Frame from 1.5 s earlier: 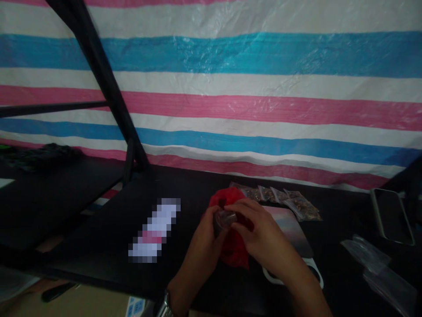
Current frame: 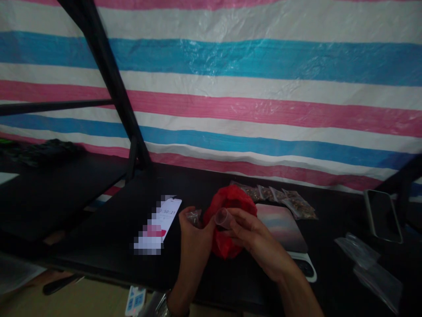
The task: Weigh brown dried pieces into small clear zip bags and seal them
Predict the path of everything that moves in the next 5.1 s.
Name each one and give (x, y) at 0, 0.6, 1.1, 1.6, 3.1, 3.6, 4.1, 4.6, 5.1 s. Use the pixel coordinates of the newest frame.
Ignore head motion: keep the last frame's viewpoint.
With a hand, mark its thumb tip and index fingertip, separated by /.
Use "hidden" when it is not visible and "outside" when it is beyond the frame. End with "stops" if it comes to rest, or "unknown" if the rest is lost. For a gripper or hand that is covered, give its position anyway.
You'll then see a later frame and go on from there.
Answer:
small clear zip bag of brown pieces: (194, 217) (202, 216) (202, 216) (181, 217) (212, 226) (214, 209) (205, 206) (201, 211) (198, 212)
small clear scoop cup: (224, 218) (228, 216) hidden hidden (235, 217) (235, 217) (228, 221) (228, 219) (227, 216)
red plastic bag: (229, 221) (232, 220) (234, 231) (229, 231) (240, 230) (239, 223) (231, 222) (227, 224) (226, 223)
left hand: (213, 215)/(196, 208) (209, 222)/(203, 208) (212, 220)/(203, 206) (202, 209)/(184, 200) (208, 228)/(213, 221) (209, 214)/(211, 206) (208, 209)/(207, 204) (210, 212)/(208, 208) (210, 213)/(204, 207)
right hand: (227, 216)/(220, 211) (238, 226)/(226, 211) (244, 247)/(219, 237) (228, 255)/(211, 244) (237, 222)/(227, 210) (239, 221)/(228, 210) (232, 227)/(220, 214) (228, 224)/(219, 212) (227, 222)/(218, 209)

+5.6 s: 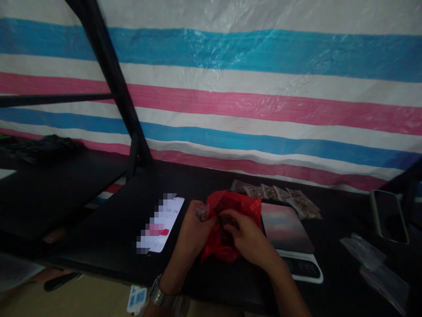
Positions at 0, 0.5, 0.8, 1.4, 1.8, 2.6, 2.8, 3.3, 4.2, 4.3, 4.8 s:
small clear zip bag of brown pieces: (202, 211) (200, 212) (196, 209) (217, 220) (213, 214) (210, 210) (210, 209) (202, 207) (217, 214) stops
small clear scoop cup: (227, 221) (228, 220) (227, 207) (224, 214) (229, 204) (239, 217) (237, 216) (233, 222) (227, 210) (224, 212) (231, 202)
red plastic bag: (229, 225) (228, 225) (228, 225) (228, 225) (228, 225) (236, 220) (237, 220) (230, 217) (236, 218) stops
left hand: (213, 216)/(207, 208) (209, 213)/(203, 207) (207, 205)/(197, 197) (222, 221)/(225, 210) (218, 212)/(215, 207) (219, 213)/(214, 209) (219, 212)/(213, 207) (215, 211)/(208, 204) (221, 213)/(222, 208) (221, 215)/(223, 210) (224, 210)/(221, 208)
right hand: (228, 225)/(216, 215) (230, 225)/(219, 215) (231, 211)/(226, 202) (233, 221)/(216, 207) (235, 211)/(223, 202) (247, 225)/(234, 215) (246, 228)/(232, 213) (235, 227)/(222, 212) (231, 216)/(218, 203) (232, 218)/(214, 205) (241, 207)/(227, 194)

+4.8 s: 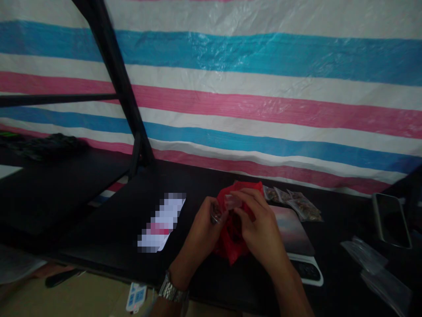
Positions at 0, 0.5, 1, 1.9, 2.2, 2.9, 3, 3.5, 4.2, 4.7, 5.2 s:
small clear zip bag of brown pieces: (216, 213) (212, 212) (208, 212) (200, 215) (202, 215) (210, 225) (214, 228) (199, 218) (217, 234) (207, 222) (204, 225)
small clear scoop cup: (232, 202) (239, 212) (233, 208) (226, 221) (226, 220) (241, 226) (238, 228) (246, 231) (233, 232) (229, 235) (235, 229)
red plastic bag: (235, 221) (235, 218) (231, 216) (226, 218) (227, 217) (227, 219) (228, 222) (229, 219) (227, 219) (229, 221) (230, 217)
left hand: (225, 210)/(222, 208) (219, 220)/(217, 208) (212, 216)/(211, 207) (205, 218)/(204, 209) (210, 220)/(207, 209) (219, 226)/(209, 217) (222, 232)/(215, 219) (212, 226)/(202, 209) (217, 229)/(209, 222) (218, 224)/(205, 214) (209, 223)/(203, 216)
right hand: (242, 207)/(228, 194) (250, 222)/(236, 204) (241, 215)/(227, 203) (230, 232)/(221, 221) (229, 233)/(220, 222) (249, 237)/(232, 226) (250, 240)/(232, 227) (257, 243)/(240, 232) (243, 246)/(226, 232) (238, 249)/(219, 233) (244, 241)/(229, 228)

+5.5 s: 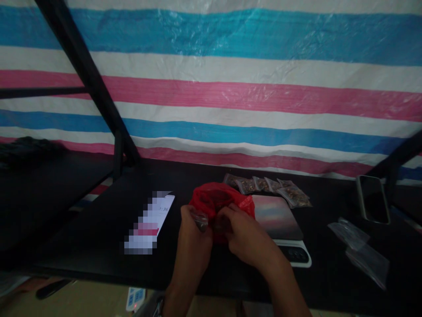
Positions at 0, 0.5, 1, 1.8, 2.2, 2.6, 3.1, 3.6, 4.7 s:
small clear zip bag of brown pieces: (200, 220) (195, 213) (190, 212) (211, 219) (210, 220) (205, 221) (204, 215) (184, 213) hidden
small clear scoop cup: (222, 224) (226, 220) (224, 221) (219, 211) (215, 212) (236, 207) (229, 213) (224, 220) (216, 216)
red plastic bag: (221, 212) (225, 210) (224, 210) (226, 206) (226, 206) (226, 206) (222, 209) (214, 213) (206, 217)
left hand: (206, 224)/(199, 213) (210, 219)/(200, 207) (204, 215)/(194, 206) (218, 218)/(220, 209) (223, 216)/(222, 206) (211, 213)/(202, 211) (209, 219)/(204, 208) (202, 211)/(189, 204) unknown
right hand: (234, 235)/(218, 225) (234, 233)/(220, 222) (230, 231)/(214, 218) (230, 218)/(206, 204) (232, 219)/(201, 204) (246, 212)/(230, 201) (241, 219)/(226, 207) (233, 226)/(218, 218) (224, 226)/(211, 214)

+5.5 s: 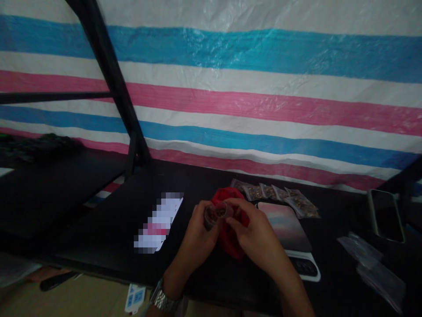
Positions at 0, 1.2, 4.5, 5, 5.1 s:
small clear zip bag of brown pieces: (210, 217) (243, 232) (285, 220) (252, 228) (241, 230)
small clear scoop cup: (224, 211) hidden (239, 213) stops
left hand: (220, 215)/(217, 211) (235, 213)/(225, 214) (260, 274)/(270, 281) (244, 224)/(242, 219) (237, 225)/(234, 221)
right hand: (232, 218)/(222, 202) (242, 211)/(237, 210) (302, 206)/(298, 209) (250, 201)/(247, 197) (237, 205)/(235, 199)

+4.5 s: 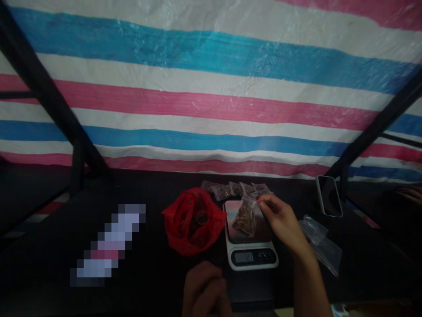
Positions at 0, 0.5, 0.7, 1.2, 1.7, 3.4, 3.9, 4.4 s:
small clear zip bag of brown pieces: (245, 217) (212, 231) (204, 235) (200, 235) (202, 223) (245, 218) (246, 216) (206, 232)
left hand: (216, 279)/(222, 284) (204, 228)/(208, 223) (199, 230)/(202, 225) (195, 236)/(199, 229) (195, 229)/(196, 210) unknown
right hand: (259, 202)/(257, 204) (207, 204)/(206, 200) (198, 210)/(197, 204) (193, 212)/(194, 207) (208, 209)/(211, 203) (257, 201)/(255, 203) (256, 202)/(257, 201) (206, 210)/(206, 207)

